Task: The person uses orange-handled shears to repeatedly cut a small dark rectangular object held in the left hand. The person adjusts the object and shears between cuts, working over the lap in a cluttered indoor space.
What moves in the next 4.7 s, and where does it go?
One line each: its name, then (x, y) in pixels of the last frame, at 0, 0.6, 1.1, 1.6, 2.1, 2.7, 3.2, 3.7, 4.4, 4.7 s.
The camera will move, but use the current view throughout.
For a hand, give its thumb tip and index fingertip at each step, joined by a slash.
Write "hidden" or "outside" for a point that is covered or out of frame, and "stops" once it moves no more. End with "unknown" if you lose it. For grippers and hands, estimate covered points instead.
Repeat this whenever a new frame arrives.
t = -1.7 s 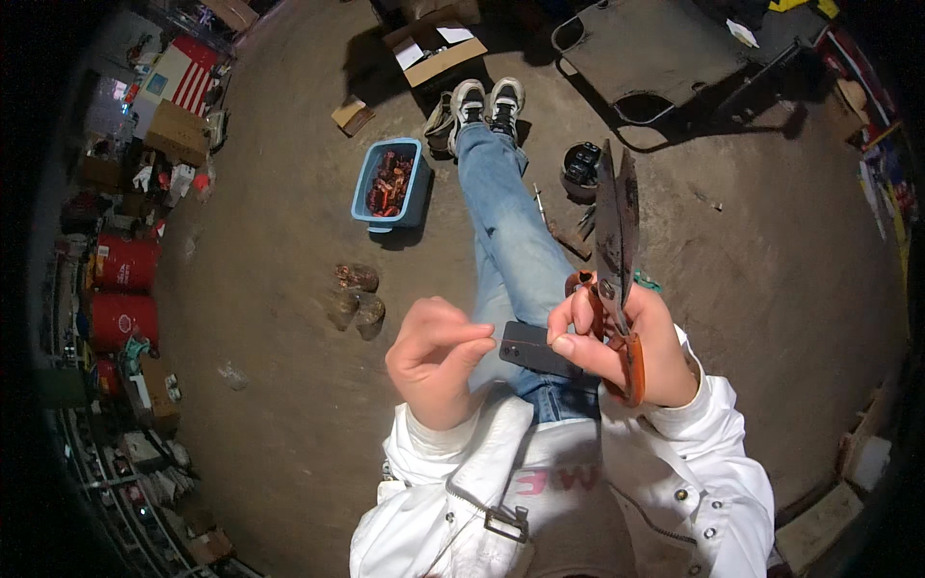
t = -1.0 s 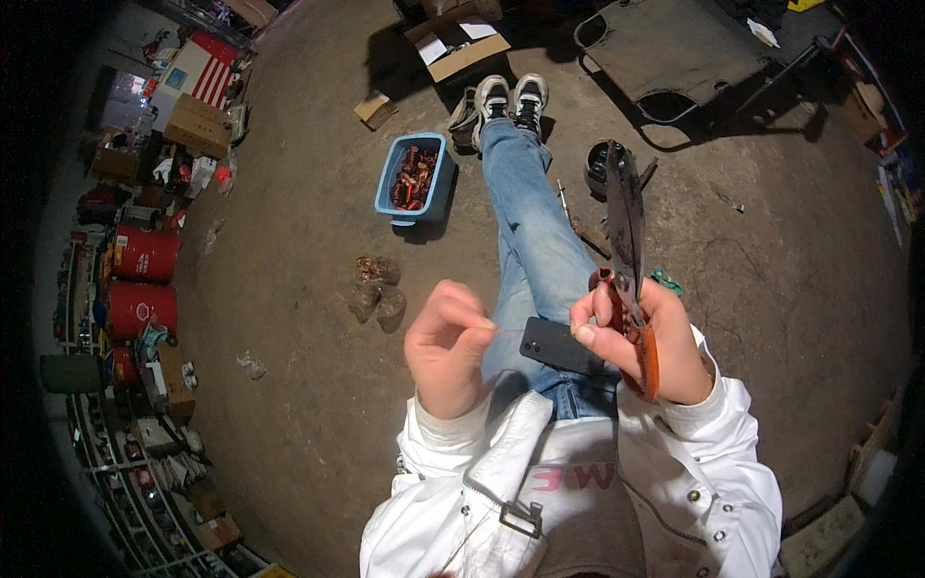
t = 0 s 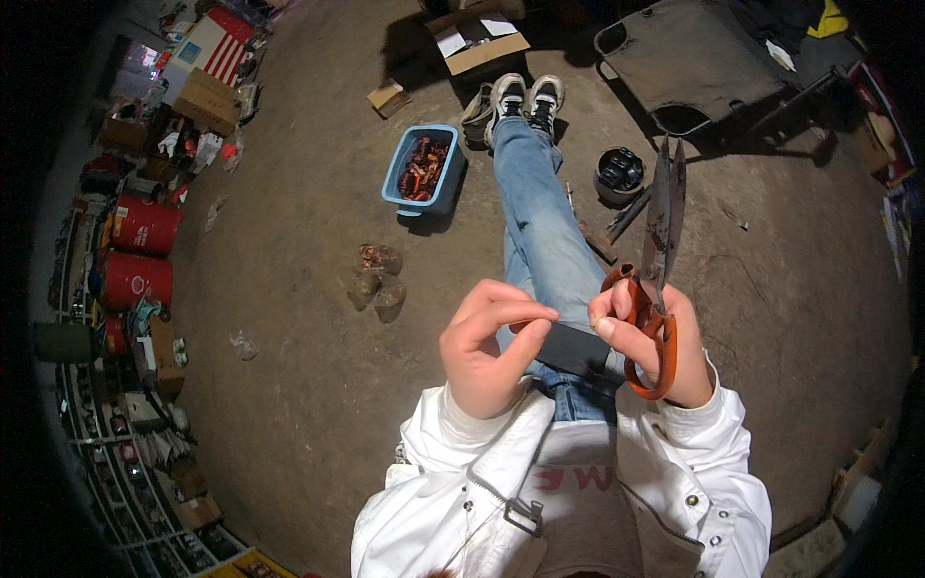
orange-handled shears: (650, 286) (645, 308) (656, 306) (651, 310) (629, 322) (591, 323) (579, 320) (579, 312) stops
thin copper wire piece: (575, 321) (579, 325) (564, 329) (561, 336) (509, 316) (505, 322) hidden hidden hidden hidden
left hand: (543, 326)/(547, 315) (560, 335)/(556, 318) (549, 331)/(539, 323) (545, 334)/(538, 322) (488, 314)/(491, 308) (491, 322)/(492, 313) (483, 313)/(477, 297) (477, 306)/(471, 291) (473, 304)/(468, 289) (471, 302)/(467, 288)
right hand: (598, 327)/(623, 315) (590, 339)/(603, 321) (593, 342)/(602, 320) (591, 350)/(600, 324) (597, 370)/(645, 302) (572, 356)/(620, 291) (569, 348)/(616, 290) (567, 343)/(622, 287) stops

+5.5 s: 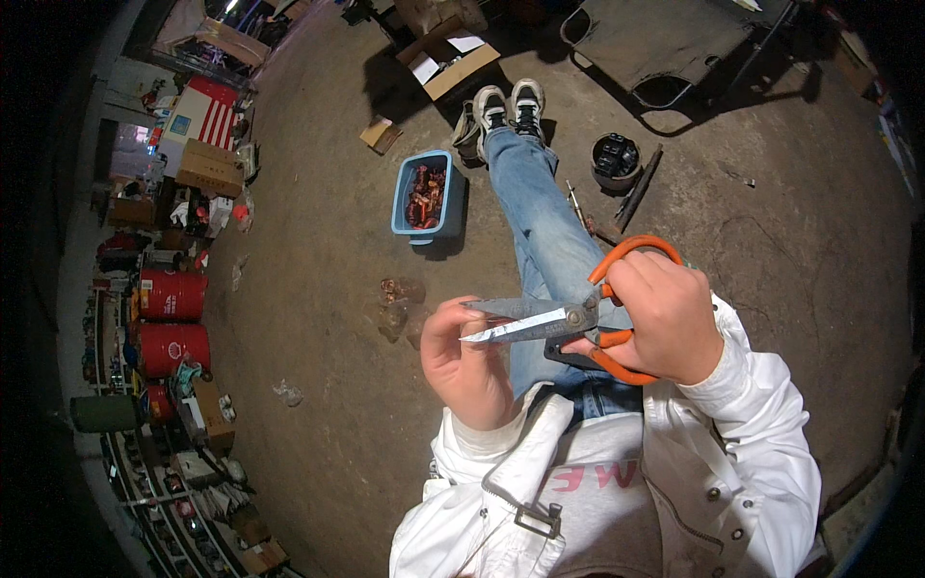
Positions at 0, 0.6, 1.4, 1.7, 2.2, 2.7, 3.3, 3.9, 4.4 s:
orange-handled shears: (577, 318) (578, 331) (624, 276) (633, 286) (601, 345) (599, 341) (615, 285) (624, 273) (613, 269)
thin copper wire piece: (488, 321) (496, 318) (509, 316) (530, 325) (519, 346) (535, 339) (552, 332) (553, 329) (558, 326)
left hand: (475, 324)/(467, 313) (481, 325)/(483, 314) (491, 323)/(498, 318) (495, 331)/(497, 314) (509, 351)/(488, 342) (500, 344)/(482, 345) (536, 330)/(533, 321) (536, 338)/(544, 334) (544, 331)/(551, 323)
right hand: (574, 348)/(611, 289) (569, 379)/(594, 334) (617, 314)/(617, 321) (603, 330)/(623, 300) (582, 386)/(629, 322) (582, 373)/(628, 314) (567, 340)/(573, 317) (573, 324)/(586, 312) (573, 321)/(584, 318)

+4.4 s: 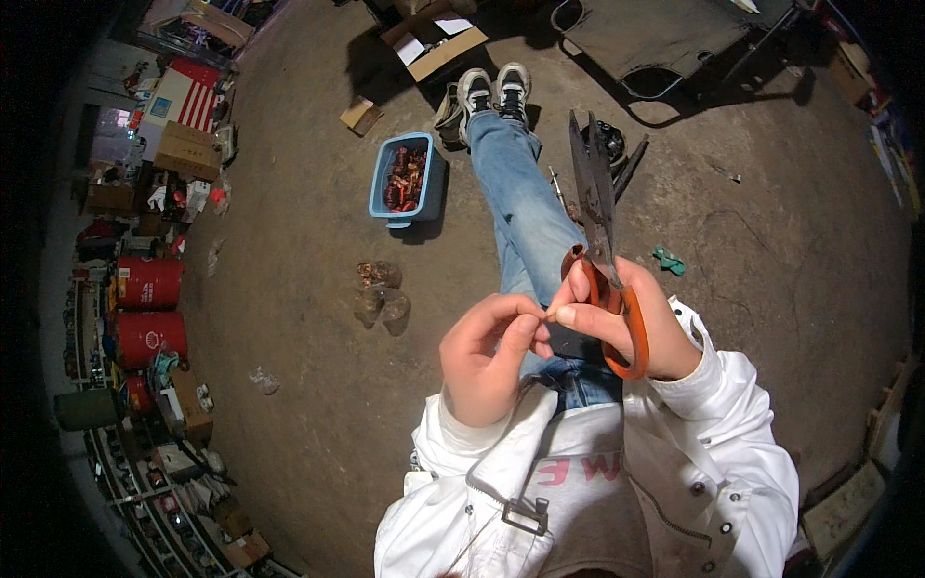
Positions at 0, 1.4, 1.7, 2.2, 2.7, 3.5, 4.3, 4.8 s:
orange-handled shears: (603, 257) (612, 243) (619, 247) (643, 254) (589, 314) (580, 322) (578, 318) (610, 278)
left hand: (529, 320)/(536, 311) (526, 302)/(554, 318) (524, 301)/(550, 325) (507, 300)/(533, 333) (495, 308)/(529, 325) (496, 308)/(531, 305) (507, 303)/(528, 296) (500, 304)/(530, 322)
right hand: (560, 310)/(571, 307) (568, 303)/(581, 284) (575, 300)/(585, 284) (588, 289)/(607, 266) (578, 351)/(610, 284) (563, 368)/(600, 300) (566, 352)/(600, 289) (569, 335)/(583, 324)

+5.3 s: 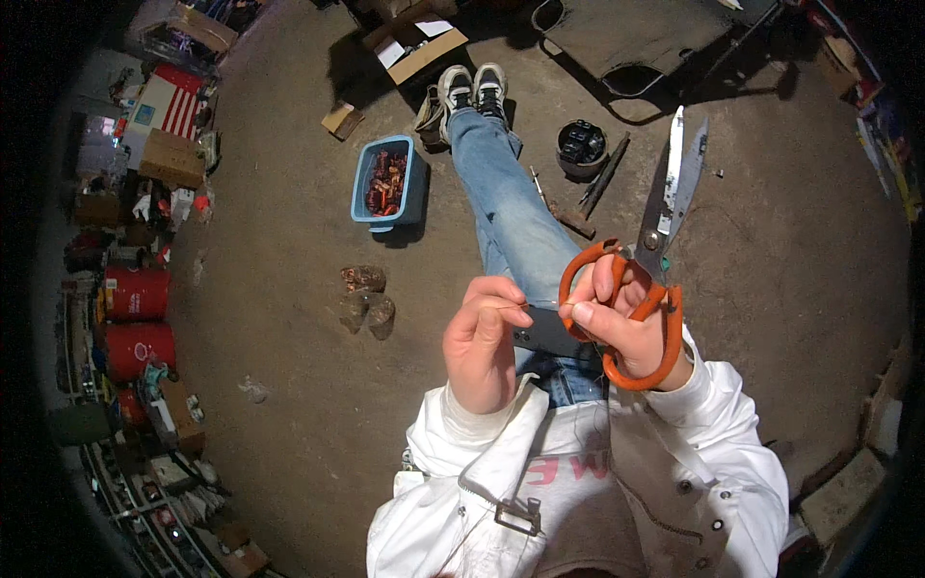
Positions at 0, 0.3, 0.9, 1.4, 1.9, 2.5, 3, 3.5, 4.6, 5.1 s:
orange-handled shears: (652, 249) (643, 257) (617, 269) (604, 257) (573, 269) (586, 226) (611, 227) (602, 233) (608, 229) (586, 240)
thin copper wire piece: (546, 309) (564, 312) (538, 317) (539, 313) (536, 312) (537, 295) (537, 283) (547, 305) (554, 313) (562, 327)
left hand: (485, 314)/(523, 324) (520, 315)/(515, 296) (512, 312)/(505, 305) (513, 323)/(513, 305) (513, 319)/(510, 312) (513, 305)/(538, 313) (513, 309)/(540, 295) (512, 301)/(536, 302) (529, 323)/(532, 310) (532, 343)/(557, 357)
right hand: (575, 308)/(587, 302) (577, 315)/(595, 306) (561, 325)/(577, 310) (557, 321)/(569, 298) (551, 323)/(566, 291) (558, 300)/(577, 286) (565, 293)/(581, 267) (571, 320)/(585, 296) (573, 309)/(590, 285) (558, 314)/(571, 304)

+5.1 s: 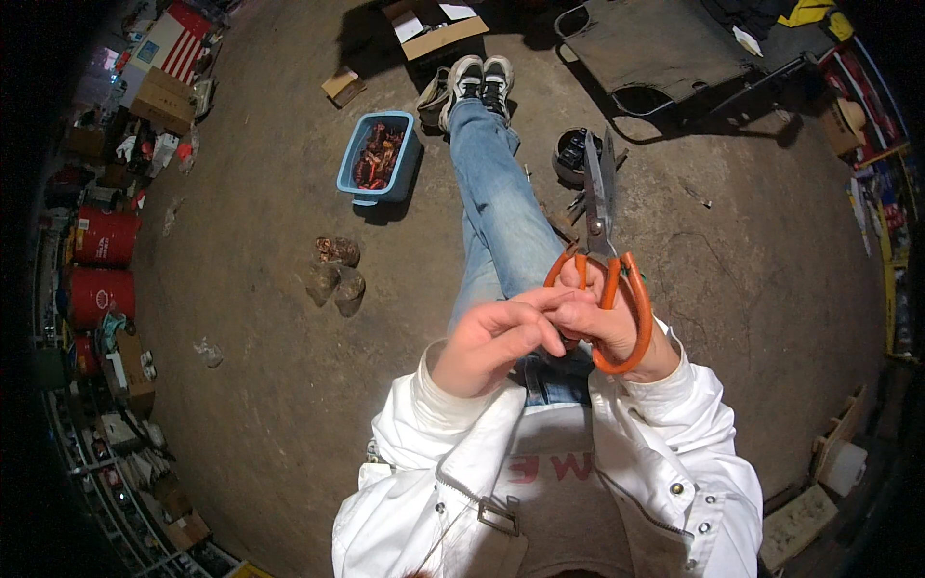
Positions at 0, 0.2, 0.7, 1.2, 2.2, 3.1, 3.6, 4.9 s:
orange-handled shears: (598, 240) (610, 249) (567, 297) (559, 295) (553, 294) (555, 292) (555, 294) (590, 232)
thin copper wire piece: (564, 321) (563, 330) (504, 332) (504, 335) (500, 322) (496, 312) (498, 313) (511, 304)
left hand: (533, 334)/(554, 350) (522, 316)/(546, 336) (476, 308)/(503, 326) (477, 302)/(503, 317) (478, 306)/(500, 308) (485, 303)/(502, 271) (487, 308)/(503, 295) (510, 324)/(520, 328)
right hand: (562, 308)/(572, 300) (555, 308)/(573, 289) (541, 352)/(588, 284) (538, 333)/(589, 281) (536, 332)/(583, 288) (535, 327)/(585, 275) (535, 335)/(583, 278) (528, 310)/(561, 291)

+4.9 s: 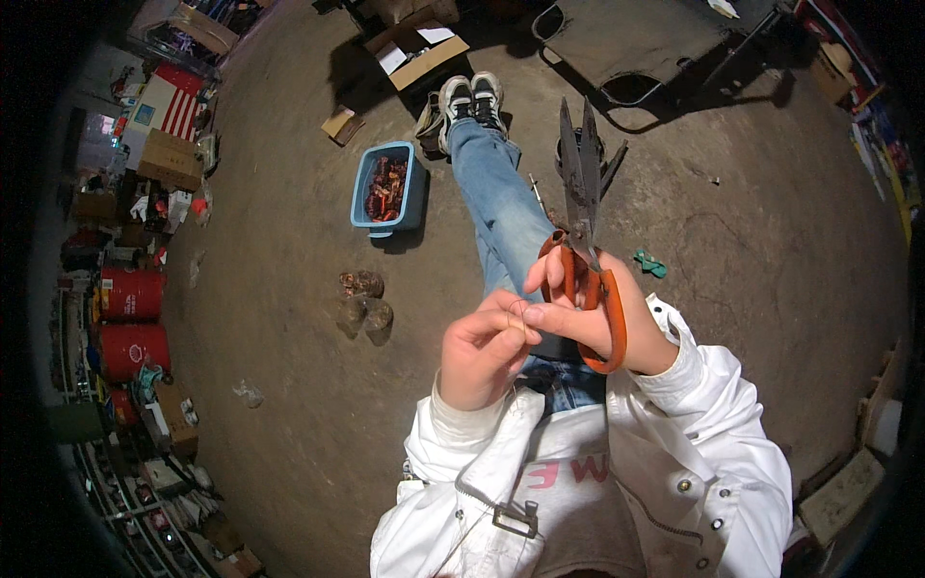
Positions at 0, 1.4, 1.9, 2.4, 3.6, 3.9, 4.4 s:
orange-handled shears: (581, 236) (551, 296) (552, 300) (552, 301) (553, 305) stops
thin copper wire piece: (516, 316) (494, 321) (496, 326) (496, 328) (491, 331) (489, 325) (489, 323)
left hand: (517, 335)/(529, 338) (480, 317)/(495, 305) (481, 321)/(494, 303) (481, 323)/(496, 308) (482, 329)/(501, 343) (480, 329)/(503, 346) (472, 324)/(502, 337)
right hand: (532, 320)/(563, 297) (541, 329)/(576, 275) (538, 331)/(576, 279) (537, 336)/(575, 280) (539, 344)/(580, 285) (536, 351)/(571, 300) (535, 353)/(563, 295)

